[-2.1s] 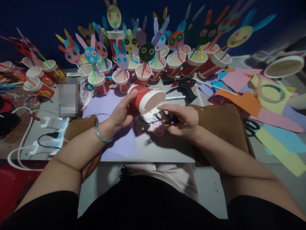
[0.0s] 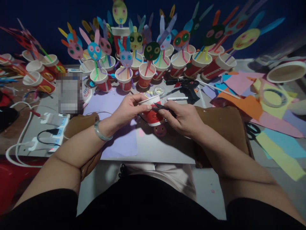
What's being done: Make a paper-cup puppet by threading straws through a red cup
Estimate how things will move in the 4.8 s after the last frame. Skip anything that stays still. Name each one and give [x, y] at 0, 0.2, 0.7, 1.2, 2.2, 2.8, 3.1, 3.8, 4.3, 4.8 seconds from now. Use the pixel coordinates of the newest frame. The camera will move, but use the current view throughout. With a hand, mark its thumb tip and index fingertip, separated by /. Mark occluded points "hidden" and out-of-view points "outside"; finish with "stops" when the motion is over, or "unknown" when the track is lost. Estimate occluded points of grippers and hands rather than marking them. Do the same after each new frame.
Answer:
right hand: [159, 111]/[160, 112] [160, 111]/[162, 113] [160, 112]/[164, 115] [160, 112]/[162, 115] [161, 112]/[165, 114] [161, 112]/[160, 110] [160, 111]/[159, 109] [162, 108]/[163, 112] [161, 109]/[164, 109] [161, 110]/[168, 110]

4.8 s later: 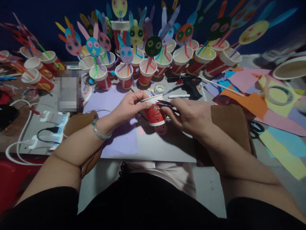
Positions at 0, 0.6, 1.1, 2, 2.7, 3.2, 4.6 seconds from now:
red paper cup: [154, 111] [152, 117] [150, 121] [149, 131] [148, 133] [156, 111] [155, 113]
small black thread snips: [166, 105] [164, 107] [164, 110] [163, 119] [163, 121] [172, 110] [175, 93]
left hand: [158, 103]/[150, 106] [157, 107]/[149, 110] [156, 112]/[147, 114] [156, 123]/[147, 121] [155, 123]/[146, 122] [160, 109]/[151, 110] [147, 105]/[144, 103]
right hand: [162, 108]/[170, 107] [161, 110]/[169, 111] [162, 113]/[170, 115] [161, 121]/[172, 122] [162, 124]/[172, 123] [162, 112]/[163, 110] [166, 98]/[163, 99]

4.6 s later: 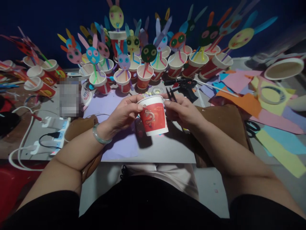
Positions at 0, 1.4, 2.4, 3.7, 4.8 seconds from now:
red paper cup: [153, 116] [153, 126] [154, 113] [152, 125] [148, 108]
small black thread snips: [171, 96] [172, 106] [161, 135] [167, 105] [160, 111]
left hand: [144, 109]/[142, 106] [155, 121]/[154, 117] [153, 129]/[140, 123] [154, 118]/[154, 117] [152, 109]/[147, 109]
right hand: [162, 101]/[160, 102] [157, 112]/[163, 114] [158, 128]/[155, 125] [156, 111]/[160, 112] [156, 114]/[164, 112]

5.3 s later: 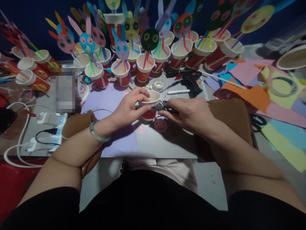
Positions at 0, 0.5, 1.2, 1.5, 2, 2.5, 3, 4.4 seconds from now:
red paper cup: [150, 105] [153, 108] [154, 107] [153, 105] [153, 101] [155, 102] [155, 101] [152, 92]
small black thread snips: [163, 108] [164, 105] [168, 102] [164, 103] [163, 104] [164, 105] [166, 105] [163, 104]
left hand: [154, 107]/[149, 106] [156, 103]/[148, 106] [156, 101]/[149, 104] [155, 99]/[150, 102] [157, 102]/[148, 103] [157, 104]/[148, 104] [157, 104]/[148, 105] [155, 103]/[143, 107]
right hand: [159, 111]/[166, 111] [158, 107]/[164, 110] [161, 102]/[166, 106] [157, 106]/[163, 106] [158, 107]/[162, 107] [158, 107]/[161, 107] [159, 105]/[163, 108] [159, 107]/[162, 103]

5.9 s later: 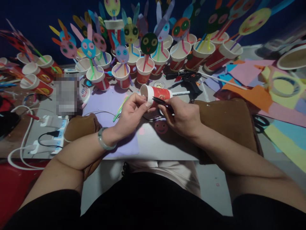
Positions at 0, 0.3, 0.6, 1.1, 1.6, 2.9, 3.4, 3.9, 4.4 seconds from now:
red paper cup: [156, 96] [157, 97] [158, 99] [155, 105] [152, 112] [147, 128] [145, 122] [149, 107] hidden
small black thread snips: [163, 104] [163, 104] [163, 104] [163, 105] [163, 106] [162, 114] [167, 103] [172, 109] [148, 126]
left hand: [153, 102]/[144, 105] [153, 101]/[143, 104] [152, 99]/[143, 103] [153, 98]/[143, 101] [151, 96]/[142, 100] [156, 106]/[146, 107] [155, 102]/[143, 100] [156, 123]/[152, 89] unknown
right hand: [159, 106]/[163, 106] [159, 106]/[164, 106] [159, 105]/[164, 106] [161, 107]/[164, 107] [160, 108]/[164, 108] [160, 117]/[165, 118] [159, 114]/[163, 108] [161, 112]/[160, 108] [152, 127]/[151, 125]

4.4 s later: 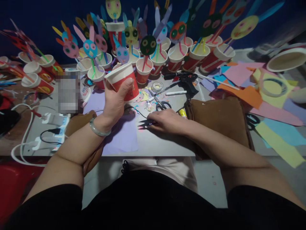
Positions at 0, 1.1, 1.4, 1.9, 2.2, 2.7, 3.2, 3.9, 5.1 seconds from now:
red paper cup: hidden [118, 79] [123, 83] [138, 91] [140, 95] [144, 99] [147, 105] [148, 105] [153, 102]
bunch of green and yellow straws: hidden hidden [153, 71] [182, 60] [171, 67] [203, 66] [175, 88] [166, 96] [163, 97]

